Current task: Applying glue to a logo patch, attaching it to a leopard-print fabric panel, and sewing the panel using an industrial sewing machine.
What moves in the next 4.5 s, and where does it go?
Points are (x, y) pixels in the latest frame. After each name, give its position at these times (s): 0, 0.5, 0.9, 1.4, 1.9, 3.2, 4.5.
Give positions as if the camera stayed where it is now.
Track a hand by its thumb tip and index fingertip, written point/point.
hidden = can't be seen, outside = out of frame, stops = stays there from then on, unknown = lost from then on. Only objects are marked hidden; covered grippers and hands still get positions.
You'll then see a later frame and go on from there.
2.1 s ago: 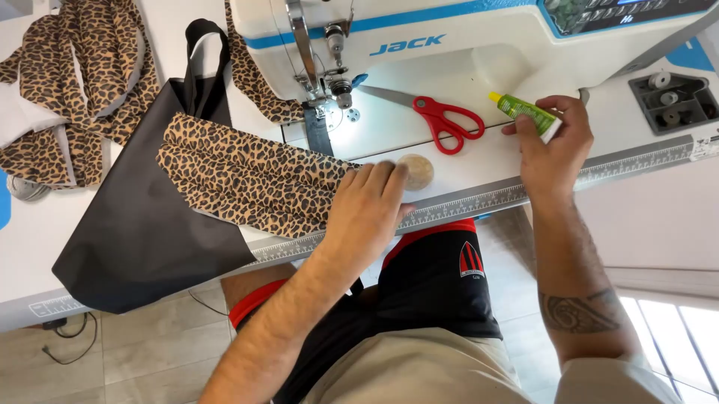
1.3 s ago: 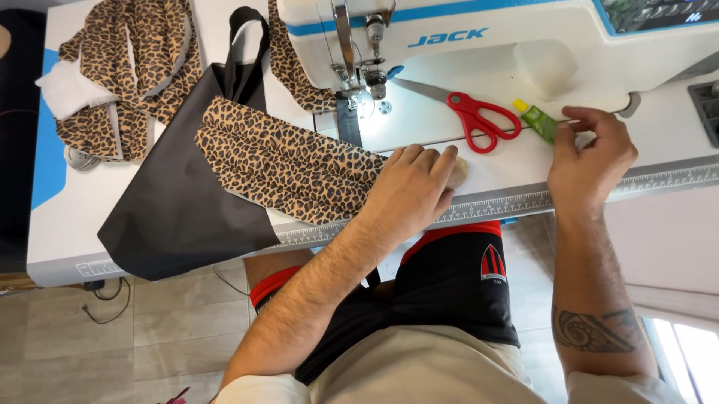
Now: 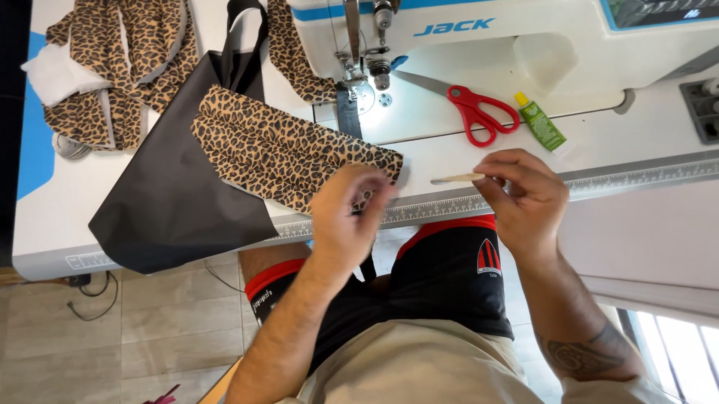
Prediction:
round VL logo patch: (457, 178) (423, 188) (372, 211) (339, 225) (342, 275) (438, 209) (332, 185)
quilted leopard-print fabric panel: (292, 154) (292, 154) (292, 154) (292, 154) (292, 154) (306, 157) (340, 174)
left hand: (392, 184)/(391, 180) (304, 242)/(315, 257) (318, 249)/(325, 262) (316, 235)/(300, 259) (327, 273)/(313, 298) (289, 198)/(287, 203) (313, 188)/(295, 200)
right hand: (476, 176)/(479, 171) (440, 186)/(445, 179) (385, 226)/(393, 219) (359, 247)/(367, 237) (364, 272)/(360, 269) (458, 215)/(459, 197) (362, 189)/(362, 176)

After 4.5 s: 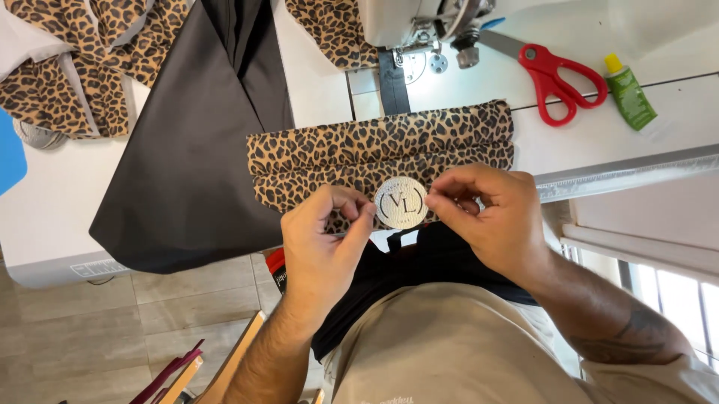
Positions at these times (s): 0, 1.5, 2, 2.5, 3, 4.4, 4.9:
round VL logo patch: (401, 203) (384, 165) (383, 164) (385, 166) (385, 166) (389, 168) (391, 162)
left hand: (373, 203)/(355, 222) (356, 165)/(342, 178) (356, 165)/(343, 178) (356, 166)/(344, 180) (359, 166)/(346, 179) (396, 202)/(386, 142) (396, 184)/(385, 132)
right hand: (429, 198)/(431, 184) (411, 161)/(415, 159) (410, 159)/(415, 158) (411, 160)/(416, 157) (410, 159)/(416, 157) (423, 222)/(428, 198) (423, 217)/(427, 196)

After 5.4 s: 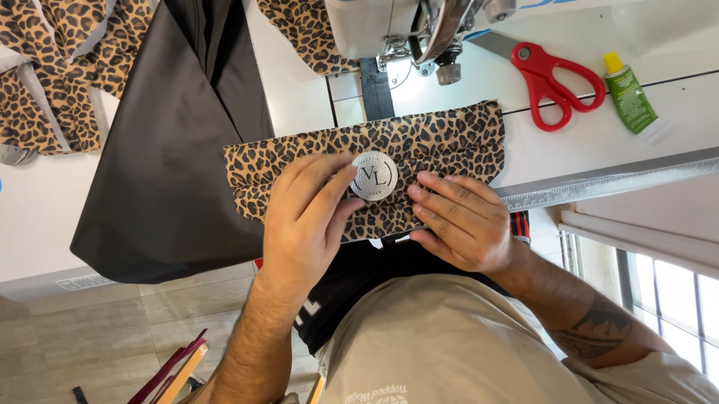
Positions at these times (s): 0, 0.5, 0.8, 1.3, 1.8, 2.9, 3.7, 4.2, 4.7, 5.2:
round VL logo patch: (373, 175) (373, 176) (377, 171) (376, 174) (379, 182) (375, 192) (372, 186) (401, 176) (392, 183) (384, 190)
quilted leopard-print fabric panel: (373, 163) (371, 164) (371, 157) (369, 159) (370, 170) (367, 186) (367, 181) (381, 167) (374, 174) (380, 195)
left hand: (360, 190)/(353, 168) (373, 201)/(368, 188) (420, 252)/(394, 175) (416, 265)/(389, 177) (417, 277)/(386, 176) (360, 234)/(308, 179) (378, 233)/(378, 229) (419, 201)/(405, 179) (447, 248)/(415, 165) (298, 285)/(293, 275)
right hand: (407, 231)/(411, 209) (406, 230)/(411, 211) (406, 228)/(412, 209) (409, 231)/(411, 207) (409, 234)/(414, 214) (384, 251)/(387, 213) (430, 280)/(435, 227) (412, 255)/(429, 203) (415, 259)/(443, 207) (501, 274)/(510, 240)

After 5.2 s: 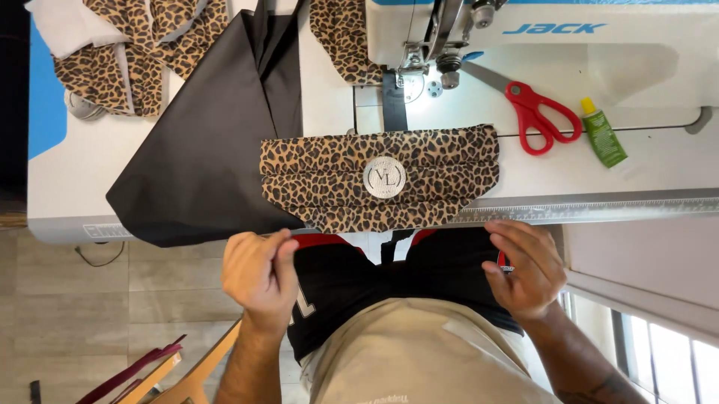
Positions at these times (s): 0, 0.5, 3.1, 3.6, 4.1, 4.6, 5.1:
quilted leopard-print fabric panel: (380, 176) (383, 173) (167, 92) stops
leopard-print panel with black zipper strip: (344, 43) (344, 43) (335, 23) (333, 68) (321, 61) (335, 53) (338, 52)
red-handled scissors: (522, 98) (522, 98) (522, 98) (522, 98) (531, 101) (535, 112) (473, 163)
left hand: (297, 240)/(294, 235) (362, 187)/(359, 159) (373, 111)/(373, 110) (358, 162)/(359, 158) (361, 147)/(365, 161) (391, 140)/(385, 150) (391, 134)/(390, 134)
right hand: (477, 264)/(488, 237) (431, 219)/(433, 191) unknown

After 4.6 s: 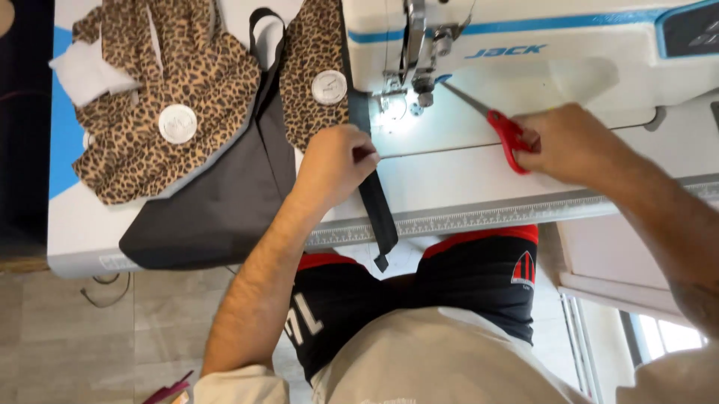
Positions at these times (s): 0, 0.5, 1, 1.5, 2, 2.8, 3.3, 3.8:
leopard-print panel with black zipper strip: (320, 86) (324, 84) (321, 90) (327, 110) (322, 130) (321, 140) (331, 145) (338, 132)
red-handled scissors: (502, 123) (454, 172) (445, 181) (502, 159) (491, 147) stops
left hand: (376, 157)/(371, 166) (375, 151)/(374, 152) (365, 143)/(362, 138) (370, 206)/(359, 208) (343, 226)/(342, 233) (365, 246)/(362, 235) (322, 97)/(321, 100) (333, 45)/(341, 44)
right hand: (518, 159)/(522, 148) (477, 204)/(466, 161) (474, 204)/(458, 173) (525, 185)/(520, 155) (477, 187)/(477, 170) (385, 246)/(383, 245) stops

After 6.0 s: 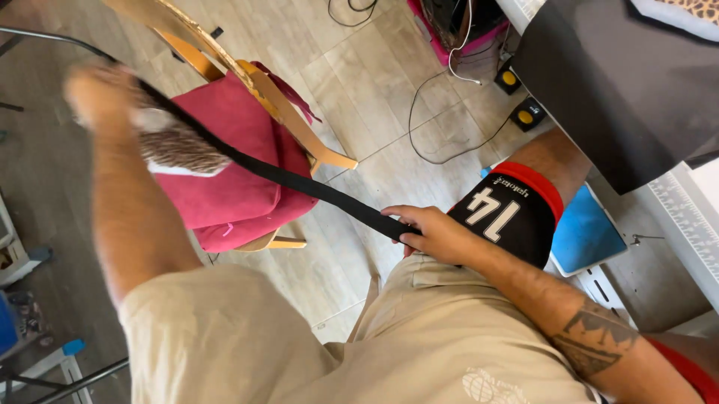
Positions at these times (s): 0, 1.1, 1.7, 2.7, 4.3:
quilted leopard-print fabric panel: (691, 9) (691, 9) outside (681, 193) outside
leopard-print panel with black zipper strip: (180, 137) (228, 134) hidden hidden hidden
left hand: (116, 72)/(98, 73) (249, 183)/(265, 164) outside outside outside
right hand: (405, 238)/(383, 218) (574, 278)/(567, 256) outside outside outside

